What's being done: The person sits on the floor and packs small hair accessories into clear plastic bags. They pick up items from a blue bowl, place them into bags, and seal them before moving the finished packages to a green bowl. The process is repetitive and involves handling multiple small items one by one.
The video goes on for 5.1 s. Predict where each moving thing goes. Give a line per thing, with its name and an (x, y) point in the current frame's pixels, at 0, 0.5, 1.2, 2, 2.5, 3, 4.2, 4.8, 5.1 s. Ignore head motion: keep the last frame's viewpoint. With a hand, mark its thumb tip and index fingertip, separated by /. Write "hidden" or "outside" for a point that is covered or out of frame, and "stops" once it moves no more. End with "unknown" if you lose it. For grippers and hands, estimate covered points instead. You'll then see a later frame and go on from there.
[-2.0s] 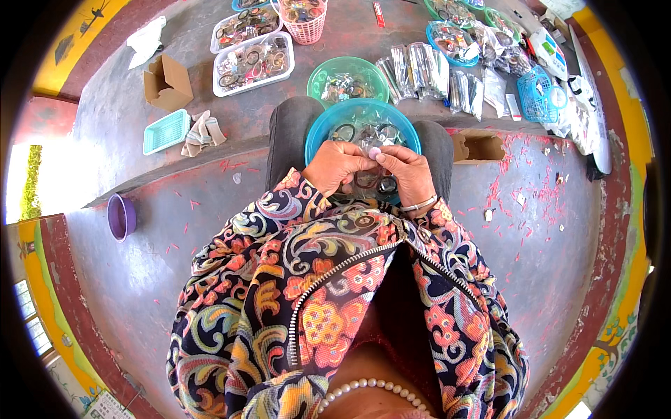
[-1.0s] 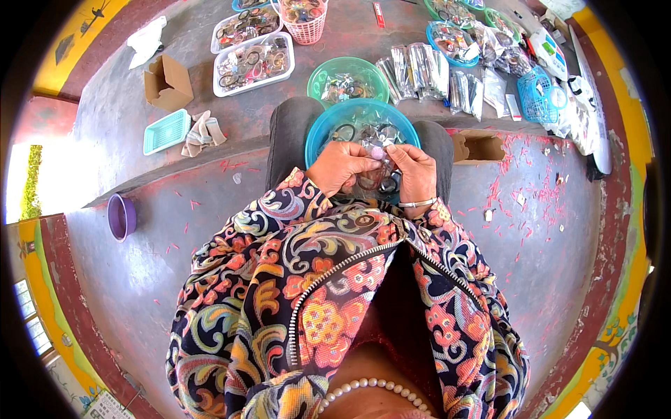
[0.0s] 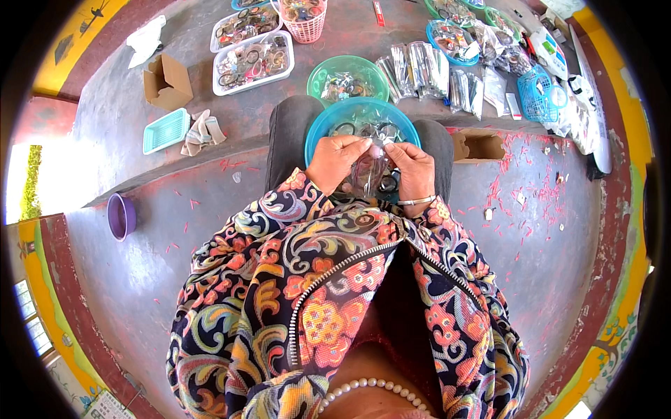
clear bag with pink-bead hair tie: (370, 166) (356, 152) (362, 148) (366, 165) (371, 168) (387, 153) (381, 163) (375, 166) (376, 166)
left hand: (368, 141)/(374, 148) (346, 125)/(355, 132) (346, 126)/(345, 130) (372, 157)/(382, 136) (377, 163)/(386, 148) (373, 169)/(381, 158) (384, 146)/(393, 145) (379, 150)/(394, 146) (381, 153)/(395, 149)
right hand: (389, 147)/(387, 150) (371, 161)/(367, 160) (384, 152)/(384, 151) (394, 161)/(394, 150) (399, 164)/(405, 154) (404, 173)/(414, 156) (417, 153)/(417, 136) (411, 156)/(410, 143) (411, 155)/(410, 145)

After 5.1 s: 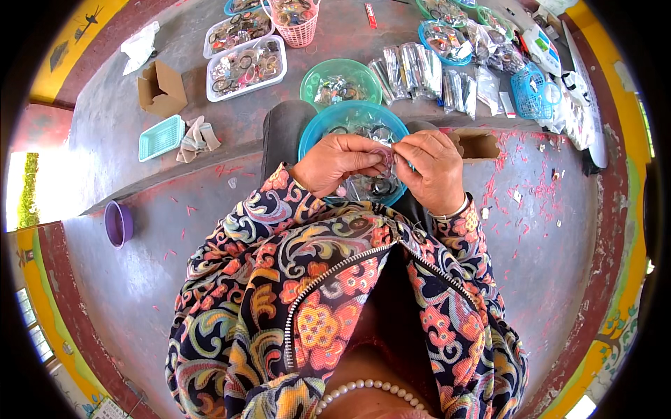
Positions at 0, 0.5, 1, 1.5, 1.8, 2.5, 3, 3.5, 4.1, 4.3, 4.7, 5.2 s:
left hand: (373, 155)/(388, 150) (380, 160)/(391, 150) (376, 161)/(385, 151) (373, 163)/(384, 153) (374, 165)/(382, 157) (363, 142)/(373, 141) (369, 146)/(381, 143) (372, 157)/(379, 152) (361, 141)/(371, 140) (363, 141)/(375, 137) (367, 149)/(378, 143) (363, 161)/(370, 156)
right hand: (404, 156)/(402, 146) (394, 157)/(399, 146) (390, 154)/(391, 148) (396, 155)/(398, 152) (401, 152)/(404, 147) (394, 150)/(395, 133) (391, 147)/(392, 138) (393, 148)/(394, 143) (391, 144)/(393, 134) (387, 145)/(390, 134) (386, 146)/(388, 138) (394, 153)/(394, 151)

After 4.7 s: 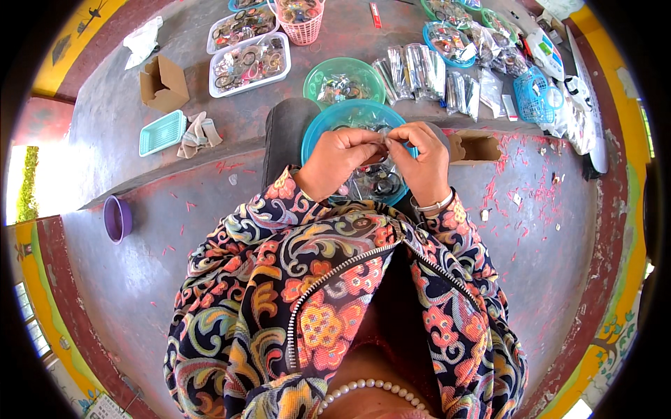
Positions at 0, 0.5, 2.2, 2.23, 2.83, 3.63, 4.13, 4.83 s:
left hand: (375, 148)/(385, 142) (369, 159)/(377, 154) (368, 140)/(374, 139) (368, 141)/(373, 139) (367, 136)/(375, 135) (364, 132)/(370, 127) (359, 133)/(368, 127) (369, 142)/(375, 133)
right hand: (393, 145)/(396, 137) (401, 152)/(401, 150) (396, 151)/(401, 147) (396, 151)/(402, 147) (398, 137)/(403, 137) (390, 135)/(393, 132) (391, 136)/(386, 134) (392, 143)/(394, 135)

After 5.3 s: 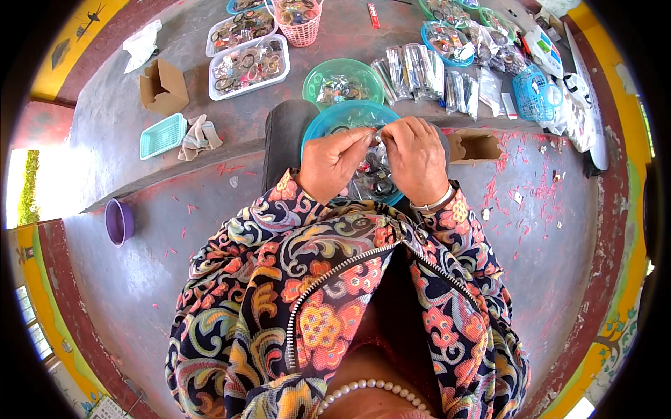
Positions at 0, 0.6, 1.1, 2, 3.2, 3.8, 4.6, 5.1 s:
clear bag with pink-bead hair tie: (370, 157) (360, 141) (367, 150) (370, 154) (366, 157) (367, 157) stops
left hand: (367, 141)/(371, 131) (345, 119)/(359, 123) (356, 128)/(365, 132) (362, 136)/(367, 137) (354, 133)/(366, 129) (355, 135)/(365, 129) (365, 140)/(371, 131) (363, 141)/(368, 143)
right hand: (391, 139)/(393, 132) (381, 138)/(380, 125) (385, 137)/(384, 132) (391, 134)/(387, 131) (393, 140)/(385, 135) (394, 140)/(386, 140) (383, 142)/(383, 140) (394, 141)/(388, 140)

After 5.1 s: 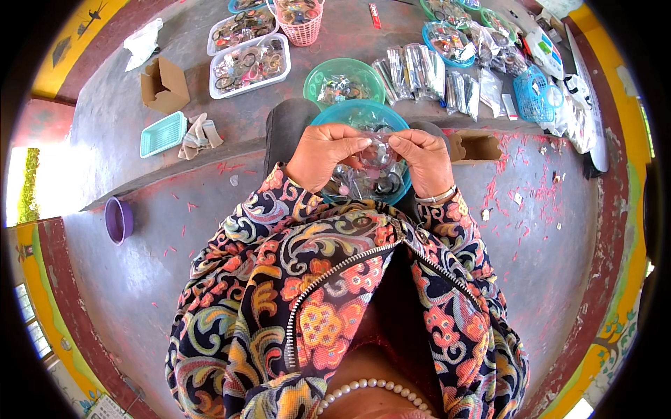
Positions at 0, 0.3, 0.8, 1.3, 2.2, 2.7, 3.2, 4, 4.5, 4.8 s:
clear bag with pink-bead hair tie: (372, 157) (373, 156) (370, 160) (368, 153) (330, 74) (341, 90) stops
clear bag with black hair tie: (387, 185) (387, 185) (387, 185) (387, 185) (387, 185) (387, 185) (387, 185) (382, 193) (382, 142) (379, 135)
left hand: (363, 140)/(368, 142) (362, 137)/(367, 140) (369, 144)/(372, 148) (359, 139)/(362, 144) (326, 64)/(325, 64) (332, 72)/(331, 80) (337, 107)/(332, 110) (330, 110)/(328, 101) (346, 113)/(367, 127) (360, 125)/(368, 129)
right hand: (394, 140)/(388, 139) (400, 135)/(390, 131) (388, 146)/(385, 143) (392, 141)/(390, 145) (426, 128)/(414, 133) (420, 129)/(410, 133) (406, 138)/(402, 140) (394, 179)/(394, 172) (407, 134)/(404, 136) (402, 133)/(398, 133)

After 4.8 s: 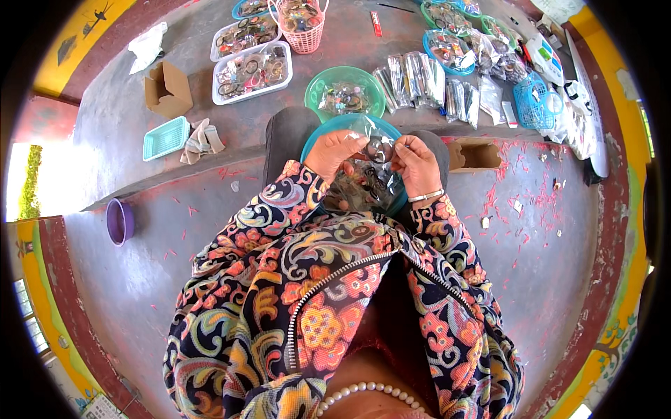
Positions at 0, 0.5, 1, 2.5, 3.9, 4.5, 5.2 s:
clear bag with black hair tie: (377, 147) (376, 162) (375, 148) (374, 153) (307, 82) (328, 95) (328, 95)
left hand: (359, 136)/(367, 140) (368, 150)/(373, 154) (369, 148)/(378, 147) (370, 151)/(373, 150) (303, 70)/(303, 73) (311, 80)/(311, 78) (325, 129)/(328, 115)
right hand: (401, 144)/(397, 144) (394, 152)/(390, 152) (395, 144)/(392, 140) (389, 153)/(386, 153) (397, 142)/(395, 145) (392, 142)/(391, 145) (374, 176)/(373, 164)

